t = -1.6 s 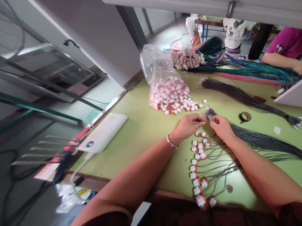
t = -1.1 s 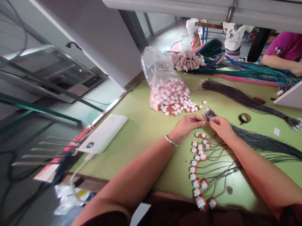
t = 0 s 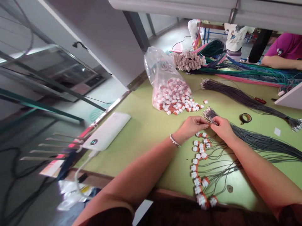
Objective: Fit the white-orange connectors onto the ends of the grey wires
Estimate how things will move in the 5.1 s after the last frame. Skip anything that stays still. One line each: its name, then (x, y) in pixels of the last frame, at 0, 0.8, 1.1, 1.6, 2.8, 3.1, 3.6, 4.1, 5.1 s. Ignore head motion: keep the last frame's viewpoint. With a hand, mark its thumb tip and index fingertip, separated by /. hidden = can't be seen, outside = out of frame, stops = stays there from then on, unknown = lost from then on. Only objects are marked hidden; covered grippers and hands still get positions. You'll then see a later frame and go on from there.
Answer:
white-orange connector: (209, 125) (203, 141) stops
white-orange connector: hidden (191, 109) (194, 115) (205, 122) (207, 124) (206, 126) (203, 124) (204, 123) (207, 125)
left hand: (209, 126)/(207, 125) (191, 112)/(192, 111) (193, 117)/(196, 113) (207, 125)/(207, 124) (209, 126)/(207, 124) (208, 124)/(207, 125) (206, 120)/(205, 122) (207, 121)/(204, 123) (210, 122)/(206, 124)

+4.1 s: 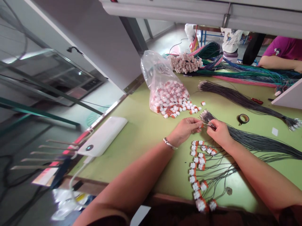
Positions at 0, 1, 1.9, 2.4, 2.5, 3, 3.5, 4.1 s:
white-orange connector: (201, 126) (205, 127) (199, 135) stops
white-orange connector: (192, 112) (192, 112) (190, 114) (198, 120) (200, 123) (200, 122) (201, 125) (202, 125)
left hand: (204, 124)/(202, 125) (207, 124)/(204, 126) (189, 117)/(192, 116) (199, 122)/(201, 119) (199, 122)/(202, 120) (201, 124)/(202, 120) (203, 125)/(203, 122) (204, 126)/(203, 123)

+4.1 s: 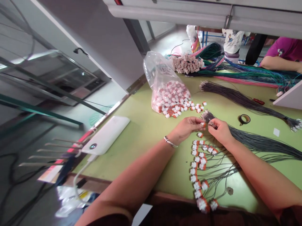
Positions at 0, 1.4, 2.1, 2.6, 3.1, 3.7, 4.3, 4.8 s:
white-orange connector: (204, 125) (204, 125) (203, 124) (204, 124) (205, 125) (204, 123) (206, 126) (198, 135)
left hand: (206, 126)/(204, 123) (205, 126)/(204, 123) (206, 126)/(204, 123) (205, 126)/(204, 122) (208, 127)/(207, 123) (205, 124)/(204, 121) (208, 127)/(207, 124) (202, 121)/(202, 122)

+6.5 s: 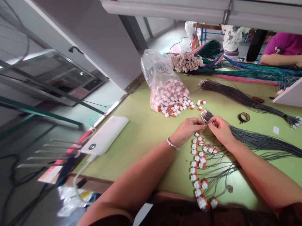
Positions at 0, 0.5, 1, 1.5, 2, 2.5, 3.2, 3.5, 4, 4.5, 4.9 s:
white-orange connector: (204, 124) (202, 123) (202, 124) (202, 123) (203, 124) (205, 129) (198, 131) stops
white-orange connector: (192, 107) (192, 107) (192, 107) (192, 107) (192, 107) (192, 107) (198, 108) (201, 121) (201, 121) stops
left hand: (206, 127)/(205, 126) (203, 122)/(203, 122) (203, 121)/(201, 123) (205, 120)/(201, 124) (206, 121)/(202, 124) (208, 127)/(204, 129) (201, 110)/(201, 111) (200, 121)/(203, 118) (202, 120)/(204, 119) (202, 122)/(202, 119) (203, 123)/(202, 120)

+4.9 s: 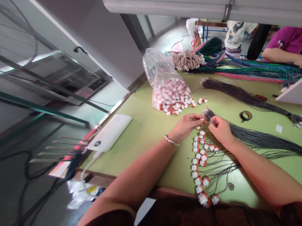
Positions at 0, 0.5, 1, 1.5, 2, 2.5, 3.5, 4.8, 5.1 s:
white-orange connector: (203, 121) (203, 121) (207, 123) (207, 123) (201, 129) (201, 129) (201, 129) hidden hidden
white-orange connector: (205, 100) (205, 100) (205, 100) (205, 100) (206, 101) (196, 112) (201, 119) (205, 124) (203, 129)
left hand: (204, 121)/(204, 119) (205, 122)/(205, 120) (208, 124)/(207, 121) (209, 124)/(207, 122) (206, 104)/(208, 101) (195, 113)/(201, 115) (203, 117)/(203, 119) (208, 118)/(204, 124) (208, 126)/(203, 130)

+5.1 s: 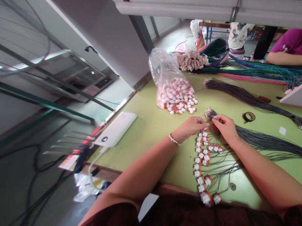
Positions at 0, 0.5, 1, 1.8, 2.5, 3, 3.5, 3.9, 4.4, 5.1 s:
white-orange connector: (194, 110) (194, 110) (206, 120) (206, 121) (208, 122) (208, 122) (209, 123) (208, 122) (207, 121) (210, 122)
left hand: (211, 126)/(206, 129) (193, 113)/(194, 113) (206, 122)/(206, 118) (207, 121)/(207, 119) (209, 121)/(207, 120) (209, 122)/(207, 121) (211, 124)/(208, 122) (208, 121)/(206, 120) (208, 122)/(206, 120) (211, 125)/(208, 124)

